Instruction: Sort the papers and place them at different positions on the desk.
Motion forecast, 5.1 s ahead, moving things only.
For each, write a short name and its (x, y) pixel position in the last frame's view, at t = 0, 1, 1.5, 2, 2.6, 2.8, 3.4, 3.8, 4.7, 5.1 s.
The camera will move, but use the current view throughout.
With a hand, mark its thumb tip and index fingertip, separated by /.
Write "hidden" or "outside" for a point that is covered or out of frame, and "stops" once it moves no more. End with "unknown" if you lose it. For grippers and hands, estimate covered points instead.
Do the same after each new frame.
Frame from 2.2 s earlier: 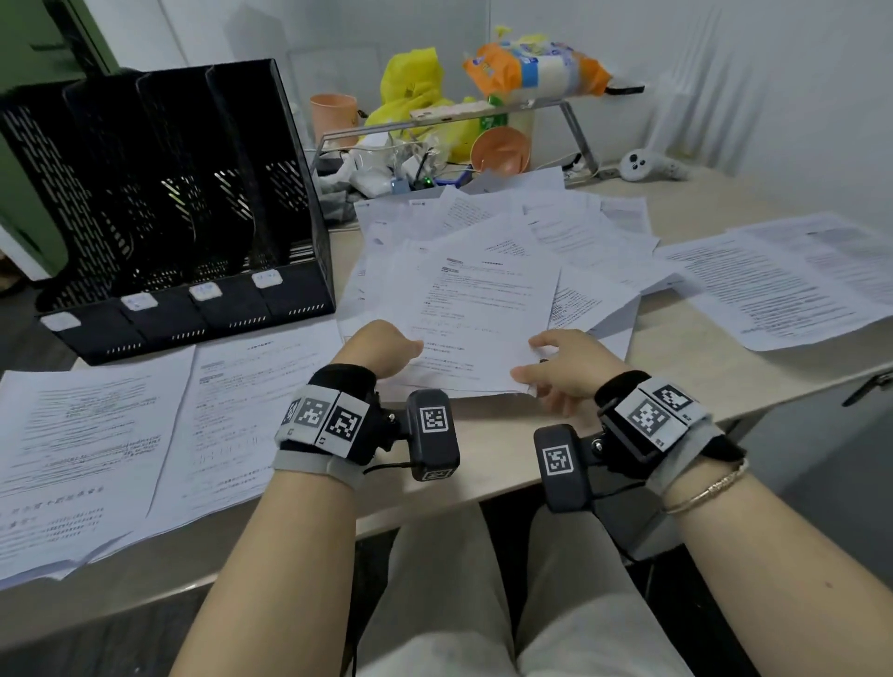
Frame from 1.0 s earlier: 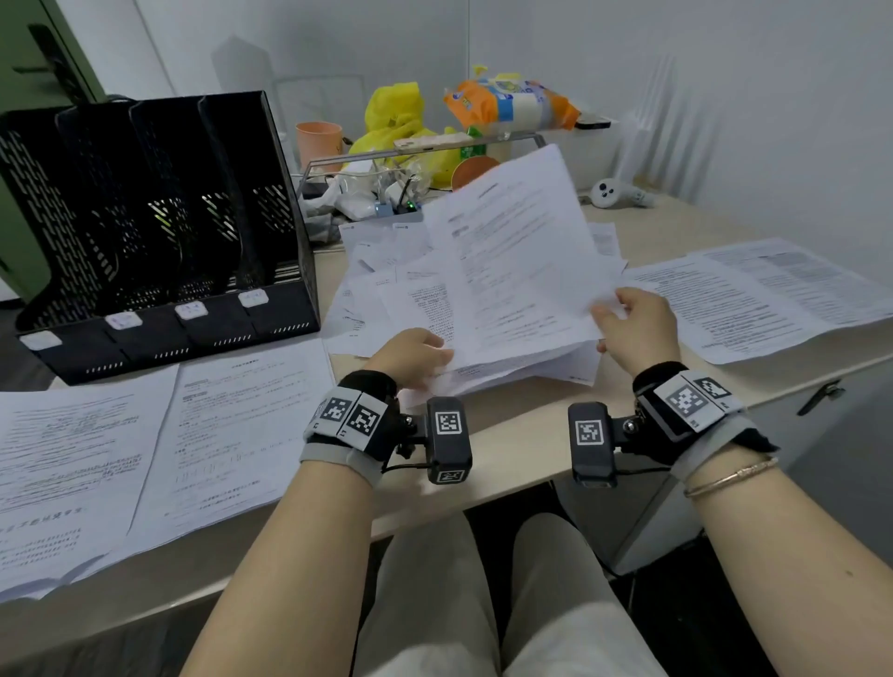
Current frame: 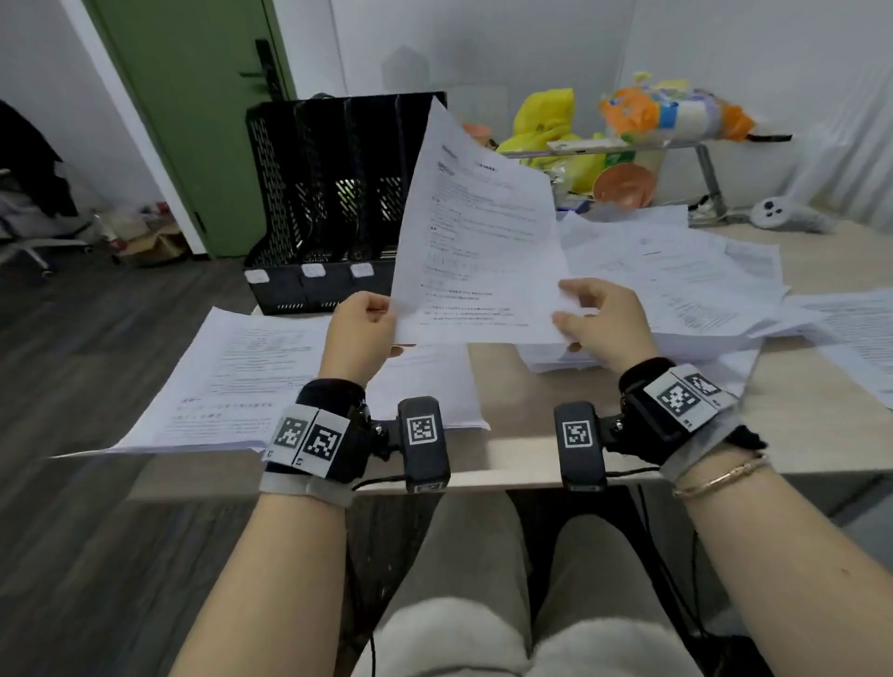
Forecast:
printed sheet with headings: (477, 244) (418, 374) (411, 371) (393, 373) stops
sheet of dense text: (628, 279) (628, 279) (628, 279) (628, 279) (628, 279) (640, 311) (641, 322) (671, 250) outside outside
left hand: (390, 309)/(399, 305) (377, 414)/(372, 396) (412, 441)/(403, 407) (476, 331)/(470, 317) (577, 325)/(569, 307) (601, 360)/(593, 345) (596, 391)/(579, 353) (603, 329)/(579, 288) (892, 295)/outside outside
right hand: (556, 312)/(561, 277) (465, 414)/(478, 387) (477, 412)/(482, 390) (553, 294)/(549, 275) (650, 320)/(646, 341) (670, 366)/(683, 353) (733, 358)/(732, 346) (774, 322)/(778, 304) outside outside

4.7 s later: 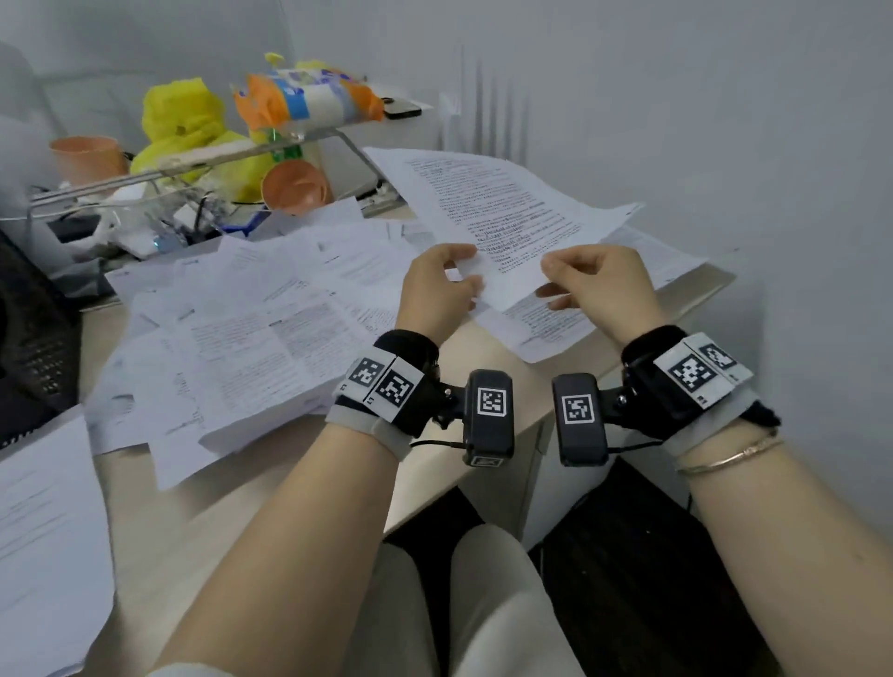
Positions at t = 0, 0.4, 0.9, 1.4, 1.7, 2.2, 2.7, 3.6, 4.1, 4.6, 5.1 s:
sheet of dense text: (495, 216) (537, 260) (539, 298) (533, 292) stops
two-column printed sheet: (265, 356) (265, 356) (265, 356) (265, 356) (265, 356) (265, 356) (299, 375) (447, 191) (603, 170) (636, 199) (608, 257)
left hand: (475, 276)/(472, 247) (528, 306)/(518, 293) (537, 344)/(513, 321) (485, 295)/(466, 261) (358, 288)/(342, 264) (224, 379)/(203, 367) (281, 481)/(254, 425) (386, 258)/(398, 244) (569, 218)/(569, 195) (613, 303)/(592, 280) (596, 344)/(569, 301)
right hand: (543, 261)/(539, 260) (589, 300)/(587, 288) (576, 342)/(582, 332) (523, 285)/(524, 274) (420, 294)/(426, 282) (337, 381)/(353, 350) (378, 393)/(398, 369) (561, 194)/(617, 146) (640, 217)/(634, 206) (687, 251)/(683, 234) (661, 289)/(676, 283)

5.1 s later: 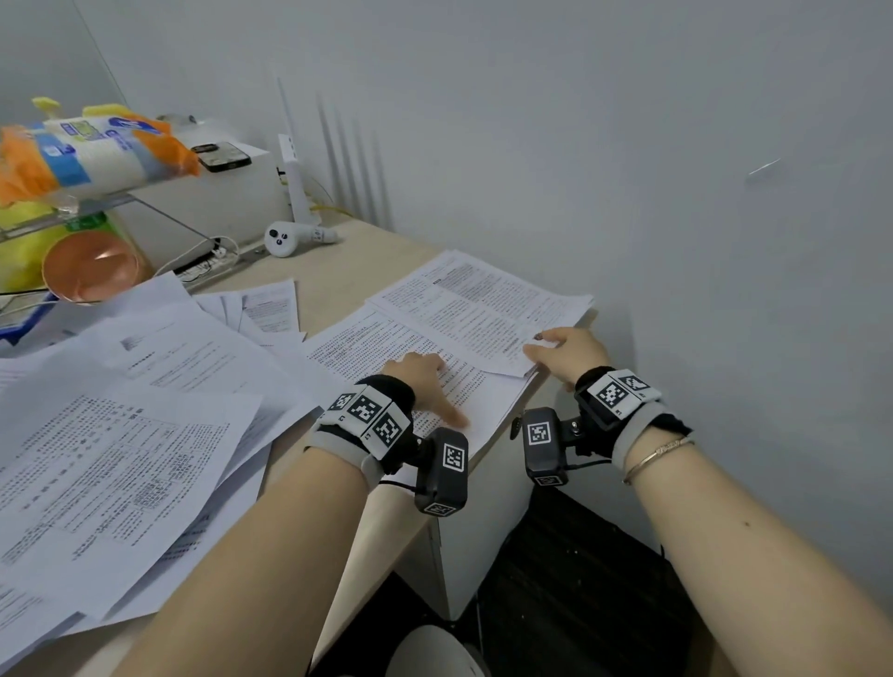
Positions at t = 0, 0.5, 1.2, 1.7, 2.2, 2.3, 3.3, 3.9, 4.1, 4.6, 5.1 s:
two-column printed sheet: (477, 307) (510, 280) (467, 317) stops
printed sheet with table: (105, 482) (105, 482) (105, 482) (105, 482) (105, 482) (105, 482) (87, 478) (118, 465) (63, 432) outside outside
left hand: (468, 423)/(438, 369) (477, 428)/(445, 365) (457, 345)/(446, 309) (228, 381)/(217, 351) outside (12, 533)/(0, 512) (81, 596)/(100, 548) (43, 535)/(42, 463) outside outside unknown
right hand: (528, 345)/(543, 332) (571, 324)/(559, 306) (524, 312)/(543, 282) (297, 365)/(289, 336) (154, 470)/(184, 432) (161, 480)/(191, 444) (200, 474)/(239, 425) (192, 400)/(186, 410) (145, 335)/(123, 348) outside outside

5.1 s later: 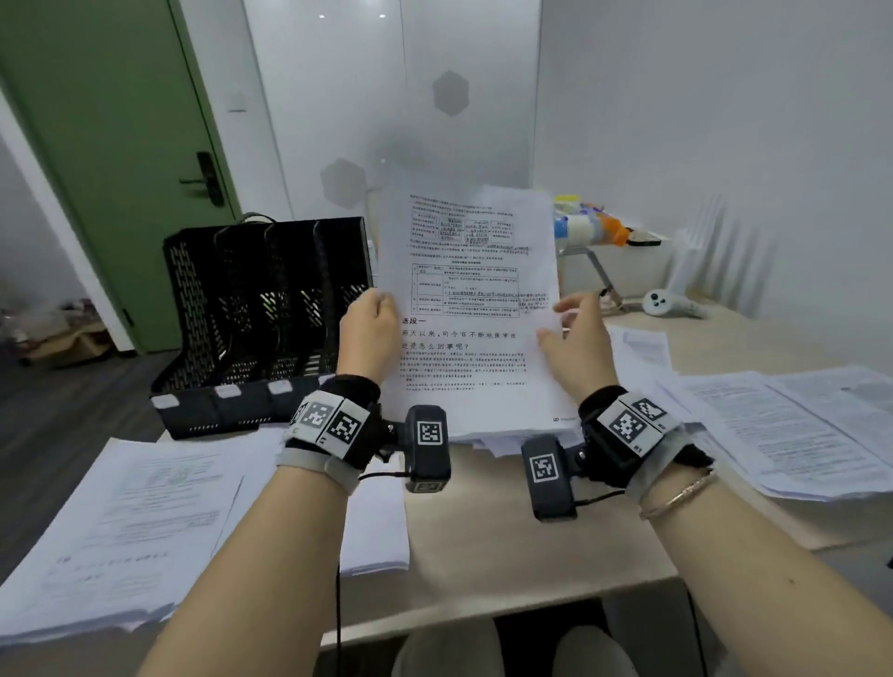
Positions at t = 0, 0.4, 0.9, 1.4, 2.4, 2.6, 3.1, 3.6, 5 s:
printed sheet with table: (472, 307) (358, 342) (188, 417) (131, 501) (162, 513) stops
sheet of dense text: (471, 394) (471, 394) (471, 394) (471, 394) (471, 394) (471, 394) (471, 394) (492, 404) (569, 315)
left hand: (385, 295)/(393, 319) (255, 368)/(236, 329) (55, 477)/(94, 435) outside/(32, 510) (134, 455)/(127, 427) (232, 412)/(233, 389) (416, 410)/(415, 405) (449, 446)/(437, 465) (507, 347)/(516, 352)
right hand: (547, 330)/(552, 308) (405, 371)/(412, 330) (205, 461)/(234, 403) (132, 564)/(168, 506) (170, 521)/(211, 468) (256, 465)/(272, 438) (465, 446)/(459, 417) (477, 500)/(475, 459) (607, 395)/(598, 380)

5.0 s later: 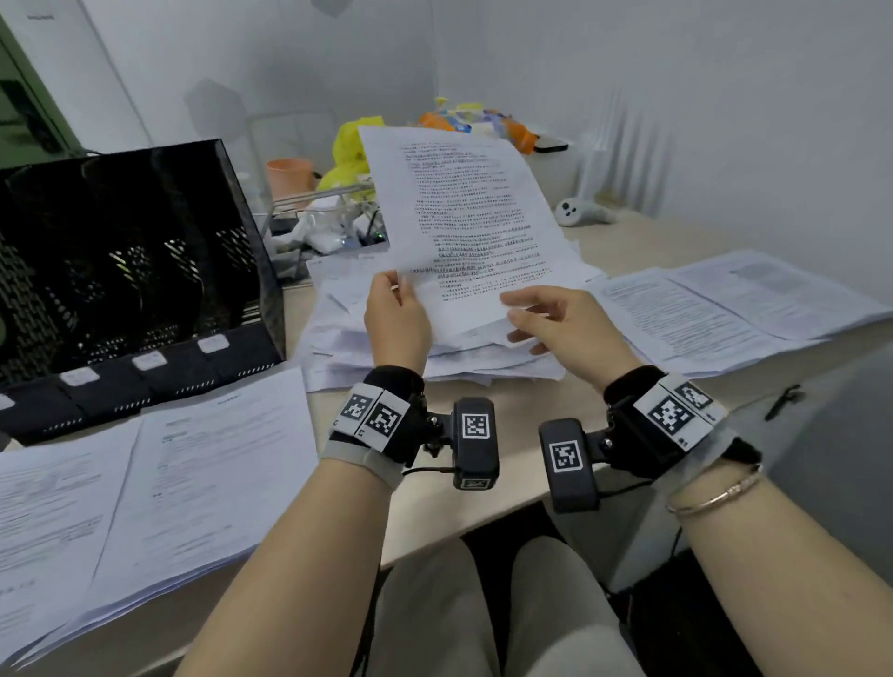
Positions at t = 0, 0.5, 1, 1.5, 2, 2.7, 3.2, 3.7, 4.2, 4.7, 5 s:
sheet of dense text: (467, 230) (652, 223) (686, 304) (691, 312) (663, 318) stops
printed sheet with headings: (496, 295) (496, 295) (496, 295) (496, 295) (496, 295) (496, 295) (492, 303) (460, 267) (446, 253) (335, 285) (217, 337)
left hand: (401, 274)/(411, 278) (618, 287)/(584, 244) (693, 334)/(690, 329) (692, 344)/(654, 320) (588, 307)/(565, 292) (453, 343)/(449, 350) (448, 303)/(455, 350) (400, 328)/(405, 303) (372, 338)/(382, 301) (230, 388)/(245, 345) (92, 455)/(103, 416)
right hand: (509, 309)/(499, 294) (705, 284)/(704, 249) (741, 339)/(743, 319) (715, 355)/(722, 357) (658, 303)/(641, 299) (508, 353)/(495, 349) (473, 366)/(462, 345) (526, 330)/(515, 317) (537, 310)/(520, 295) (409, 341)/(393, 316) (303, 398)/(292, 366)

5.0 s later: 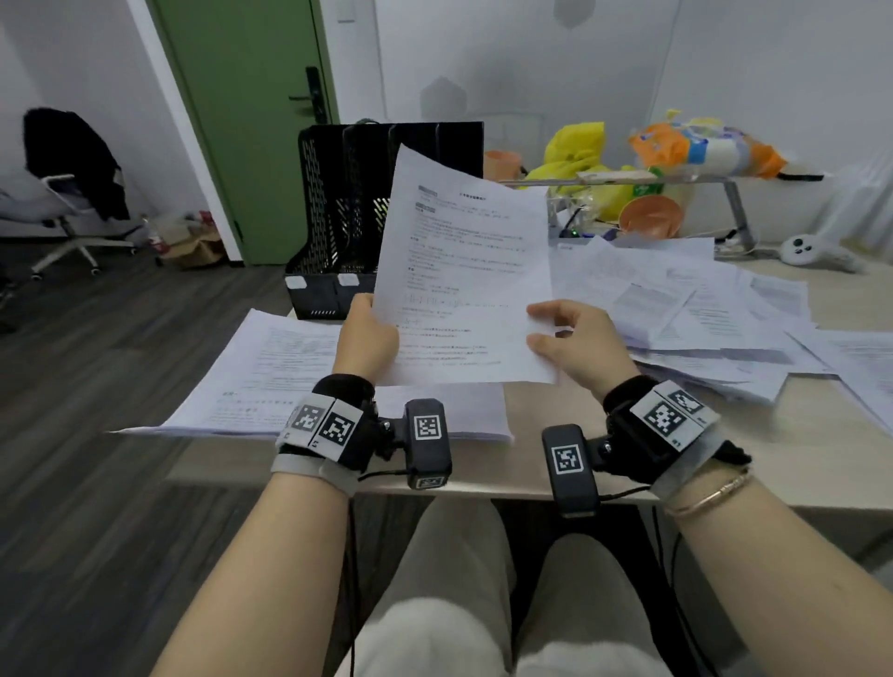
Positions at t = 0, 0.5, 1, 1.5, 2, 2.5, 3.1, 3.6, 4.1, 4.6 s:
printed sheet with headings: (465, 272) (420, 348) (426, 380) (430, 368) stops
two-column printed sheet: (628, 290) (628, 290) (628, 290) (628, 290) (628, 290) (628, 290) (679, 357) (656, 263) (714, 209) outside
left hand: (382, 325)/(391, 302) (338, 374)/(334, 343) (357, 386)/(359, 357) (415, 361)/(403, 322) (551, 307)/(540, 290) (588, 307)/(582, 314) (587, 366)/(585, 366) (574, 303)/(579, 300) (616, 303)/(619, 294) (820, 304)/(806, 283)
right hand: (531, 334)/(526, 307) (479, 389)/(483, 366) (461, 423)/(477, 384) (465, 379)/(483, 347) (597, 326)/(599, 313) (639, 334)/(654, 335) (795, 327)/(795, 384) (716, 366)/(737, 336) (780, 308)/(844, 257) outside

